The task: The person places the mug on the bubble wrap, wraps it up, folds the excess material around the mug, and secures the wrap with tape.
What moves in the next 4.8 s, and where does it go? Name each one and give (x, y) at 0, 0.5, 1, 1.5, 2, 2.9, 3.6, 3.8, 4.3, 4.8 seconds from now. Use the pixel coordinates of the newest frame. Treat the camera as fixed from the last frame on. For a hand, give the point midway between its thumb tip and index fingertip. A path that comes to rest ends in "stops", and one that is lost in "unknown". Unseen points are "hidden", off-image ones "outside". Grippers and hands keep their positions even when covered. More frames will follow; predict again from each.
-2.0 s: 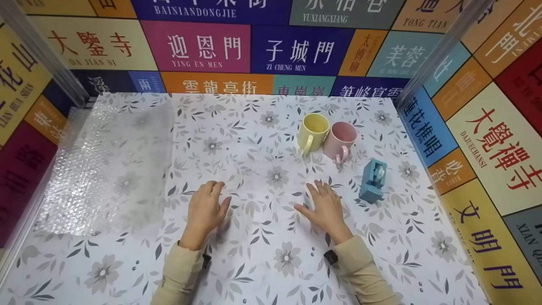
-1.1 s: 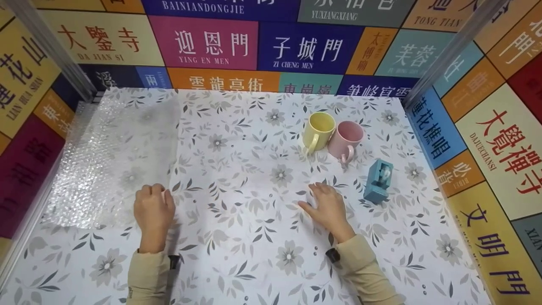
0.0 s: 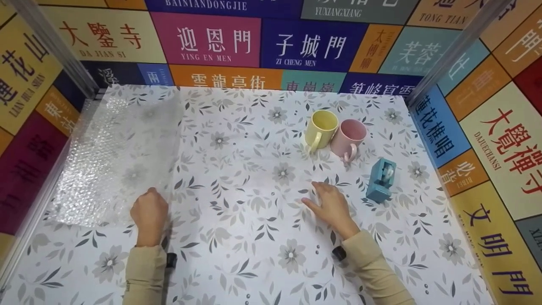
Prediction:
clear bubble wrap sheet: (140, 153) (135, 150) (158, 146) (201, 153) (223, 164) (255, 180) (268, 187) stops
left hand: (161, 194) (150, 188) (172, 183) (201, 195) (203, 201) (211, 207) (224, 224) (225, 228) (228, 221) (230, 216)
right hand: (313, 187) (312, 188) (314, 188) (320, 180) (297, 151) (322, 197) (328, 222) (329, 223) (326, 221) (345, 173)

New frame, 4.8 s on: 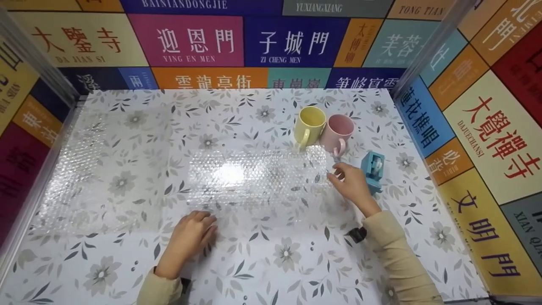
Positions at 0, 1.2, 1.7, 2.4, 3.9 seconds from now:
pink mug: (336, 134) (336, 133) (337, 133) (341, 133) (269, 169)
right hand: (335, 168) (344, 141) (344, 142) (352, 144) (290, 176)

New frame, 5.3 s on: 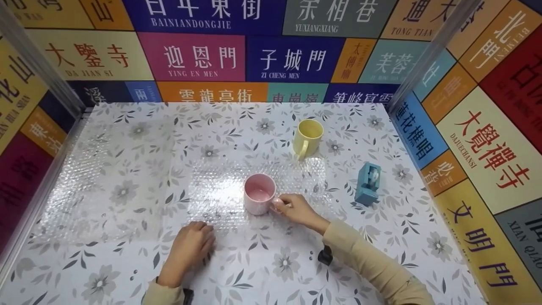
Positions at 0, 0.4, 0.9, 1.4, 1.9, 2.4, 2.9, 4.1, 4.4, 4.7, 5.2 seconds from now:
clear bubble wrap sheet: (260, 200) (260, 200) (260, 199) (260, 197) (269, 196) (274, 196) (275, 198) (275, 198) (274, 197) (274, 195) (267, 196)
left hand: (219, 229) (206, 236) (201, 229) (214, 202) (247, 183) (267, 176) (272, 182) (254, 197) stops
right hand: (280, 202) (283, 197) (306, 190) (304, 195) (304, 197) (311, 192) (323, 176) (320, 172) (318, 170) (319, 165) (291, 175)

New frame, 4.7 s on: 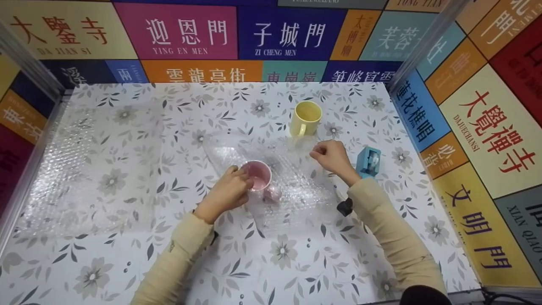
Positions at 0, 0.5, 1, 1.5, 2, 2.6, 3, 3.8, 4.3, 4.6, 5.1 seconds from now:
clear bubble wrap sheet: (270, 182) (263, 183) (258, 184) (256, 184) (257, 183) (260, 187) stops
left hand: (251, 185) (253, 184) (252, 183) (246, 181) (249, 170) (249, 169) stops
right hand: (317, 151) (288, 163) (269, 179) (267, 178) (270, 167) (272, 168) (271, 167) (272, 167) (270, 165) (287, 171) (311, 205)

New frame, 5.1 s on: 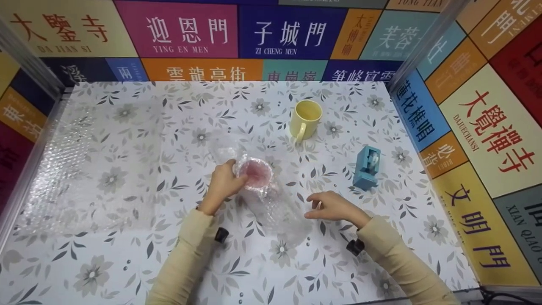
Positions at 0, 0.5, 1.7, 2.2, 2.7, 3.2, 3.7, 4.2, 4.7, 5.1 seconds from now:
left hand: (247, 165) (247, 164) (246, 164) (247, 164) (248, 165) (249, 167) (253, 169) (253, 168) (258, 170) (253, 162)
right hand: (311, 204) (311, 225) (305, 213) (301, 205) (289, 192) (277, 179) (270, 170) (274, 169) (273, 163) (273, 172)

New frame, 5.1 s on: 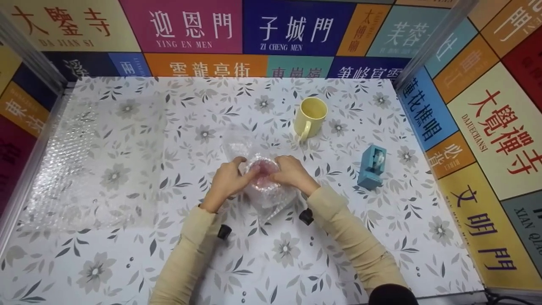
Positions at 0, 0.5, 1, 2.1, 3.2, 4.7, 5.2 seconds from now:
left hand: (257, 160) (230, 144) (230, 138) (243, 140) (259, 159) stops

